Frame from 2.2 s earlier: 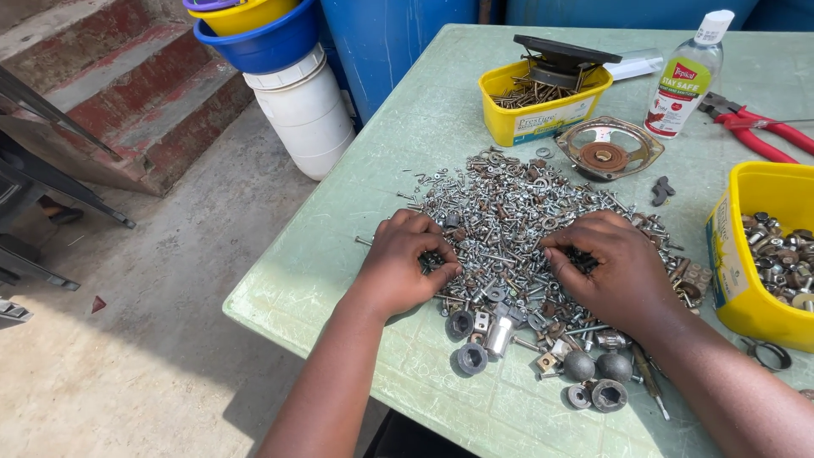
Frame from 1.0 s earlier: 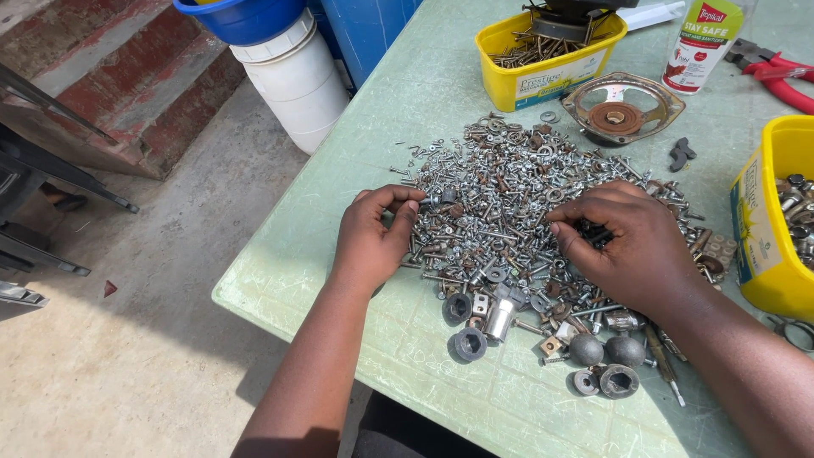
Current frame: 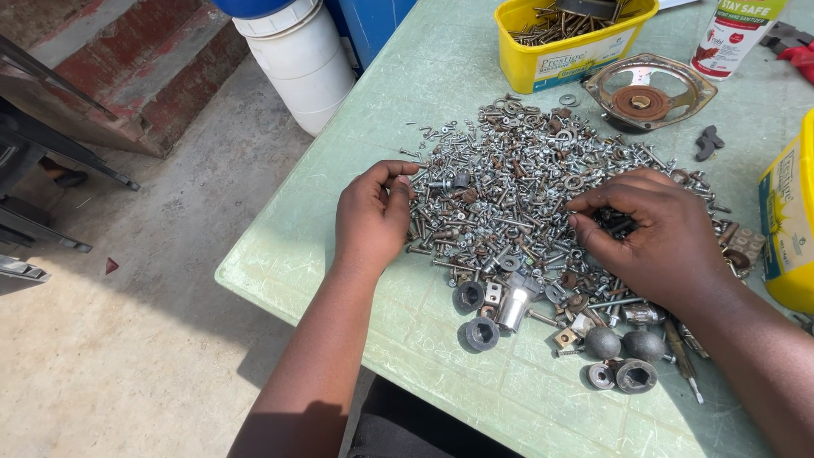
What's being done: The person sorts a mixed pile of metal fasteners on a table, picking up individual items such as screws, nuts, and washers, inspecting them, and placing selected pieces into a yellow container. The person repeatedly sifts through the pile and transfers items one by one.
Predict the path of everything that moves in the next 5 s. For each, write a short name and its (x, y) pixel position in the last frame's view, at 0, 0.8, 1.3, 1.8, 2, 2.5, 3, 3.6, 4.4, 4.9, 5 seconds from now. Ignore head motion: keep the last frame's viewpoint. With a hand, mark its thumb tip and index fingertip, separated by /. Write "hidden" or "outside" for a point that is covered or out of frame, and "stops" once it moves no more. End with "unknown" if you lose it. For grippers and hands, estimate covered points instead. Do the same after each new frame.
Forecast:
left hand: (402, 180)/(417, 171) (411, 180)/(421, 177) (419, 173)/(428, 168) (372, 238)/(377, 227) (379, 244)/(384, 230) (402, 262)/(406, 238) (393, 256)/(401, 238) (435, 250)/(436, 245) (560, 210)/(555, 186) (540, 214)/(544, 198) (538, 214)/(544, 196)
right hand: (572, 219)/(574, 209) (577, 215)/(578, 205) (573, 220)/(580, 210) (566, 230)/(580, 220) (577, 224)/(580, 213) (574, 224)/(569, 208) (574, 220)/(572, 204) (569, 219)/(563, 209) (575, 212)/(573, 198) (596, 194)/(587, 185) (607, 179)/(601, 167)

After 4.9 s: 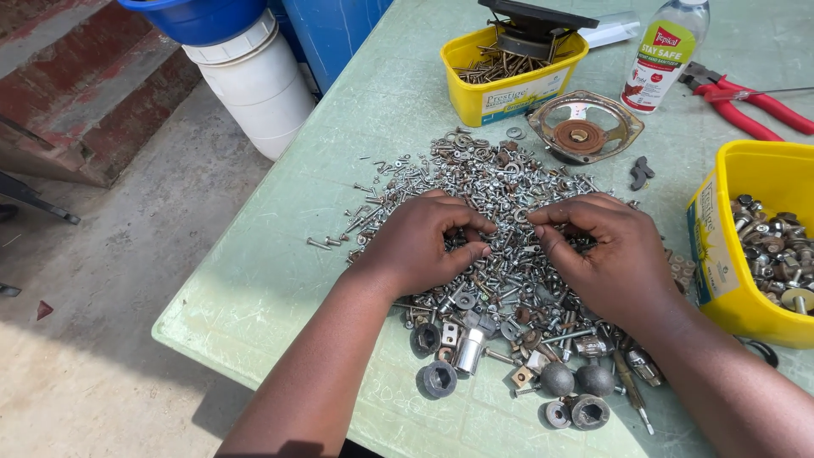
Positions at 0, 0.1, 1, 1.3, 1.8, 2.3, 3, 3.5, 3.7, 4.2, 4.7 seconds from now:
small silver screw: hidden hidden hidden (512, 264) (507, 223) (512, 235) (513, 236) hidden hidden hidden hidden
left hand: (489, 248)/(492, 231) (487, 248)/(492, 229) (502, 272)/(509, 267) (509, 266)/(506, 259) (503, 224)/(501, 214) (504, 226)/(510, 223) (503, 231)/(509, 223) (509, 262)/(498, 260) (508, 261)/(502, 252) stops
right hand: (540, 228)/(531, 218) (548, 214)/(542, 202) (579, 216)/(569, 202) (578, 216)/(572, 203) (516, 259)/(522, 253) (518, 249)/(519, 242) (524, 247)/(525, 231) (573, 199)/(562, 186) (620, 186)/(616, 176) (604, 214)/(591, 203) (613, 215)/(588, 205)

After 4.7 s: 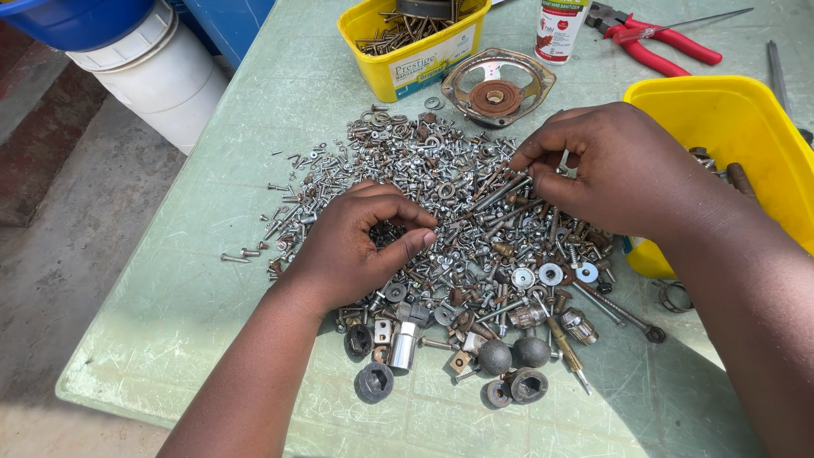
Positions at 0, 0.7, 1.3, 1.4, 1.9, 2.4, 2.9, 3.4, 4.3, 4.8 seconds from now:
left hand: (433, 236)/(435, 227) (433, 236)/(436, 226) (434, 235)/(436, 226) (435, 234)/(436, 227) (428, 232)/(428, 222) (362, 184)/(363, 180) (365, 194)/(368, 193) (368, 202)/(375, 194) (355, 193)/(363, 189) (315, 176)/(337, 161)
right hand: (539, 174)/(514, 167) (536, 178)/(515, 171) (535, 173)/(516, 166) (538, 173)/(516, 167) (531, 179)/(512, 166) (518, 180)/(515, 172) (520, 185)/(517, 175) (527, 184)/(511, 177) (533, 189)/(522, 183) (531, 191)/(523, 185)

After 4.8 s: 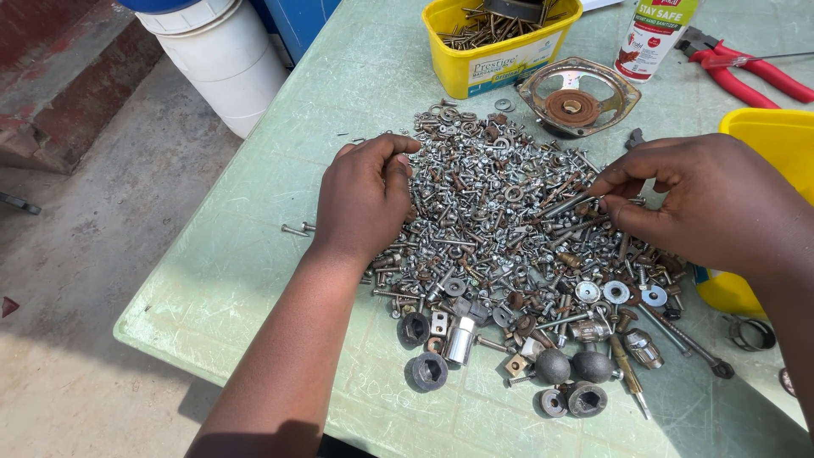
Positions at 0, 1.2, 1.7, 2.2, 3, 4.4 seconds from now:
left hand: (397, 161)/(418, 149) (398, 173)/(414, 156) (385, 147)/(405, 139) (366, 130)/(382, 117) (365, 119)/(387, 104) (416, 142)/(416, 137)
right hand: (608, 205)/(600, 197) (492, 171)/(482, 161) (470, 139)/(457, 136) (471, 145)/(465, 136) (469, 144)/(466, 140) (489, 113)/(489, 97)

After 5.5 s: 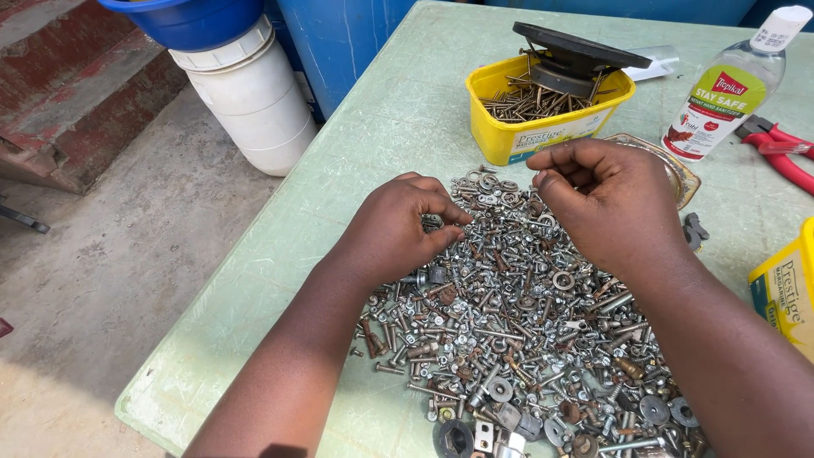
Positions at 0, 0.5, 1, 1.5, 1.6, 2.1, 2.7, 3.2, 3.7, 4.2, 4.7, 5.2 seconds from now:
left hand: (464, 235)/(469, 223) (466, 235)/(469, 222) (452, 222)/(472, 216) (461, 235)/(469, 227) (462, 236)/(468, 229) (445, 224)/(458, 214) (421, 201)/(431, 192) (418, 189)/(426, 189) (409, 202)/(421, 201) (408, 235)/(419, 233) (434, 226)/(431, 220) (514, 292)/(516, 276)
right hand: (543, 176)/(532, 169) (545, 171)/(540, 162) (544, 175)/(542, 166) (539, 204)/(515, 204) (539, 207)/(516, 211) (515, 237)/(500, 233) (514, 264)/(500, 252) (483, 214)/(476, 214) (464, 233)/(461, 224) (475, 210)/(463, 205) (579, 145)/(560, 127) (633, 321)/(606, 297)

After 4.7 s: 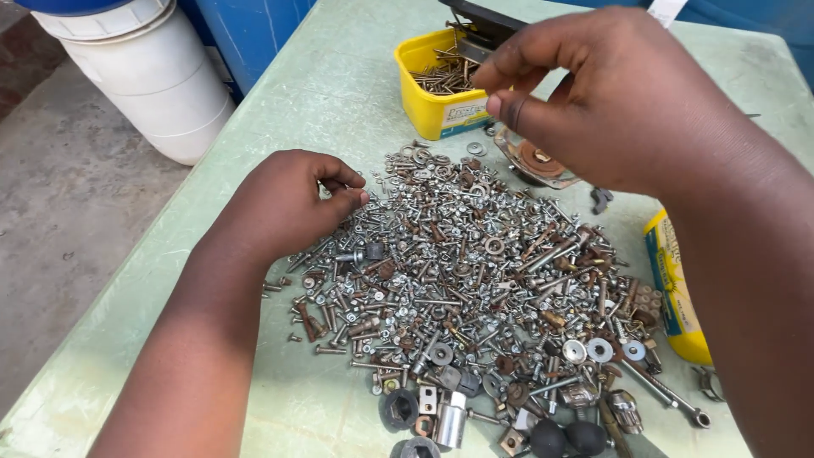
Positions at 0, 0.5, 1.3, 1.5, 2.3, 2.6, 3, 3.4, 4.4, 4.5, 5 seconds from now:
left hand: (364, 195)/(362, 191) (447, 256)/(449, 240) (442, 267)/(452, 244) (444, 265)/(447, 245) (444, 257)/(446, 242) (443, 259)/(445, 244) (442, 257)/(445, 243) (434, 248)/(438, 232) (337, 190)/(336, 187) (336, 191)/(335, 187) (343, 202)/(346, 197)
right hand: (499, 102)/(482, 84) (556, 273)/(532, 254) (577, 236)/(546, 234) (583, 235)/(550, 233) (584, 273)/(523, 236) (579, 270)/(524, 244) (573, 273)/(524, 245) (573, 274)/(525, 244) (569, 273)/(527, 244) stops

